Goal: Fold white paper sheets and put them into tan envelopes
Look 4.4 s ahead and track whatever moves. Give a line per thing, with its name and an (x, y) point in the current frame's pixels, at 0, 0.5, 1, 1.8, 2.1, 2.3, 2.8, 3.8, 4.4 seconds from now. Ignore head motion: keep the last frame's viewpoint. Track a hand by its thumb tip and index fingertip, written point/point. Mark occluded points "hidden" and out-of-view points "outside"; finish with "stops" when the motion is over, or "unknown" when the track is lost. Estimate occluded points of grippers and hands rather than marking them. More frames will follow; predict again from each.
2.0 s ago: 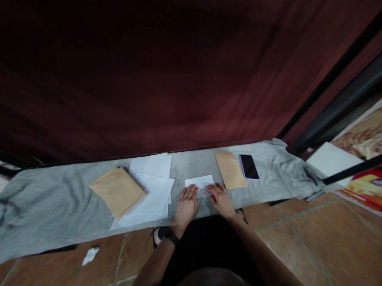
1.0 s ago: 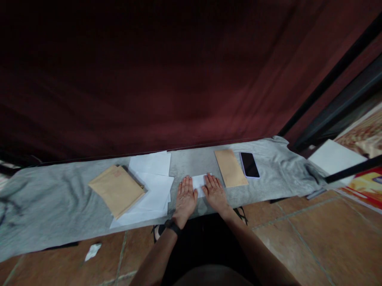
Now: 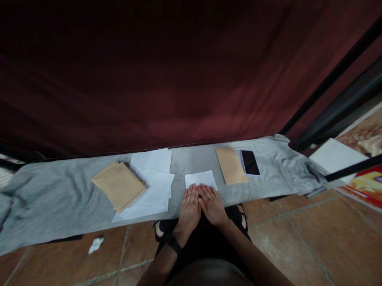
tan envelope: (120, 187) (120, 187) (120, 187) (120, 187) (120, 187) (120, 187) (120, 187) (150, 186) (171, 197)
left hand: (196, 202)/(198, 187) (197, 206)/(191, 190) (206, 194)/(202, 181) (198, 187)/(195, 175) (195, 188)/(191, 176) (193, 190)/(188, 179) (163, 192)/(154, 181) (152, 204)/(156, 197) (185, 215)/(182, 187)
right hand: (201, 199)/(198, 188) (210, 201)/(210, 188) (212, 202)/(211, 188) (203, 185)/(202, 177) (204, 185)/(205, 174) (204, 184)/(208, 173) (204, 185)/(209, 174) (177, 192)/(173, 189) (191, 198)/(188, 197)

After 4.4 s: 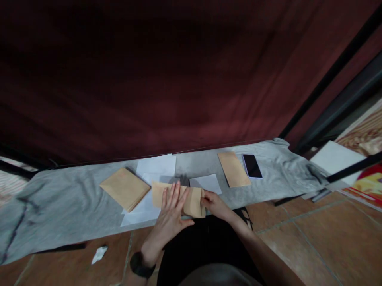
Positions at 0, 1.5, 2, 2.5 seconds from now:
tan envelope: (178, 199) (210, 220) (210, 226) (219, 222)
left hand: (191, 218)/(188, 189) (208, 231)/(214, 206) (208, 238)/(220, 217) (215, 235)/(221, 210)
right hand: (197, 200)/(194, 200) (236, 228)/(232, 231) unknown

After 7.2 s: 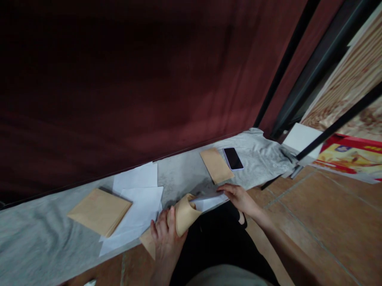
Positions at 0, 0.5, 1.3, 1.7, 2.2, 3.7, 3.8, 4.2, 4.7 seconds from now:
tan envelope: (171, 226) (176, 220) (184, 219) (186, 217) (185, 197) (184, 180) stops
left hand: (180, 225)/(171, 208) (186, 222)/(177, 206) (190, 225)/(185, 205) (192, 223)/(186, 204) (189, 213)/(173, 197) (181, 196)/(179, 192) (180, 199)/(177, 193) (190, 181)/(188, 170) (187, 171)/(188, 163)
right hand: (224, 192)/(217, 194) (217, 195)/(217, 202) (207, 206)/(205, 213) (211, 204)/(205, 204) (210, 196)/(211, 197) (204, 192)/(201, 187) (201, 196)/(196, 189) (199, 199)/(194, 191) (199, 199)/(193, 191)

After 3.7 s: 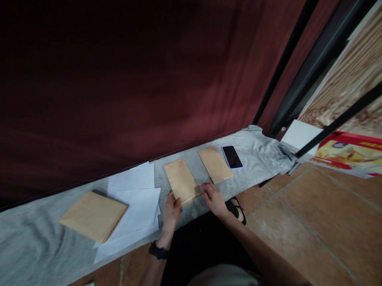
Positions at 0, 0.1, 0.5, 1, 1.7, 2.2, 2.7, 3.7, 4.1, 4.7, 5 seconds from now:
left hand: (180, 198)/(177, 193) (178, 200)/(175, 194) (188, 181)/(186, 171) (185, 171)/(186, 162) (191, 191)/(194, 180) (197, 211)/(197, 195) (196, 216)/(195, 201) (193, 213)/(195, 201) (187, 210)/(192, 202) (182, 207)/(186, 198) (182, 214)/(187, 200)
right hand: (203, 192)/(200, 188) (200, 197)/(195, 190) (198, 200)/(192, 192) (198, 200)/(192, 192) (199, 200)/(192, 193) (199, 201)/(193, 193) (188, 195)/(182, 188) (177, 195)/(170, 190) (194, 204)/(188, 200) (193, 206)/(187, 200) (192, 214)/(186, 202)

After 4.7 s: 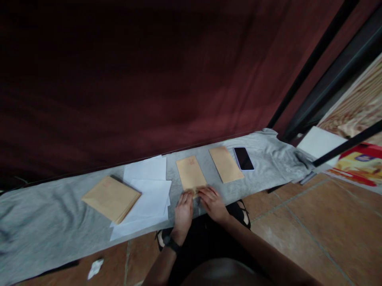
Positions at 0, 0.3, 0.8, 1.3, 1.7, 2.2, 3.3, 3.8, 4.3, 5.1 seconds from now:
tan envelope: (192, 176) (193, 175) (192, 176) (192, 176) (192, 167) (198, 178) stops
left hand: (191, 201)/(195, 193) (191, 207)/(196, 194) (191, 204)/(193, 197) (189, 194)/(183, 184) (199, 188)/(199, 176) (206, 203)/(205, 190) (200, 168)/(200, 160) (204, 185)/(208, 175) (211, 212)/(211, 194) (199, 219)/(200, 200)
right hand: (202, 201)/(196, 194) (200, 208)/(195, 197) (207, 201)/(204, 190) (202, 200)/(199, 190) (204, 187)/(202, 193) (208, 194)/(204, 199) (207, 205)/(205, 190) (210, 203)/(205, 191) (213, 200)/(206, 189) (218, 201)/(213, 190)

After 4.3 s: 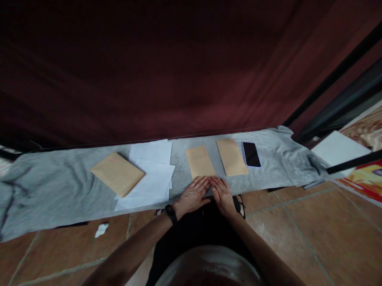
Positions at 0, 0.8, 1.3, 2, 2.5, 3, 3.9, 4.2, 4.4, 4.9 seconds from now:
tan envelope: (201, 164) (201, 166) (201, 165) (201, 165) (200, 165) (201, 166) (231, 156) stops
left hand: (211, 201)/(212, 184) (198, 205)/(201, 188) (198, 204)/(200, 189) (197, 201)/(200, 188) unknown
right hand: (214, 190)/(208, 179) (219, 192)/(215, 180) (207, 190)/(203, 180) (198, 158)/(201, 149) (200, 186)/(202, 172) (215, 178)/(214, 174) (245, 167)/(243, 166) (245, 168)/(246, 163) (234, 171)/(233, 164) (221, 172)/(221, 165)

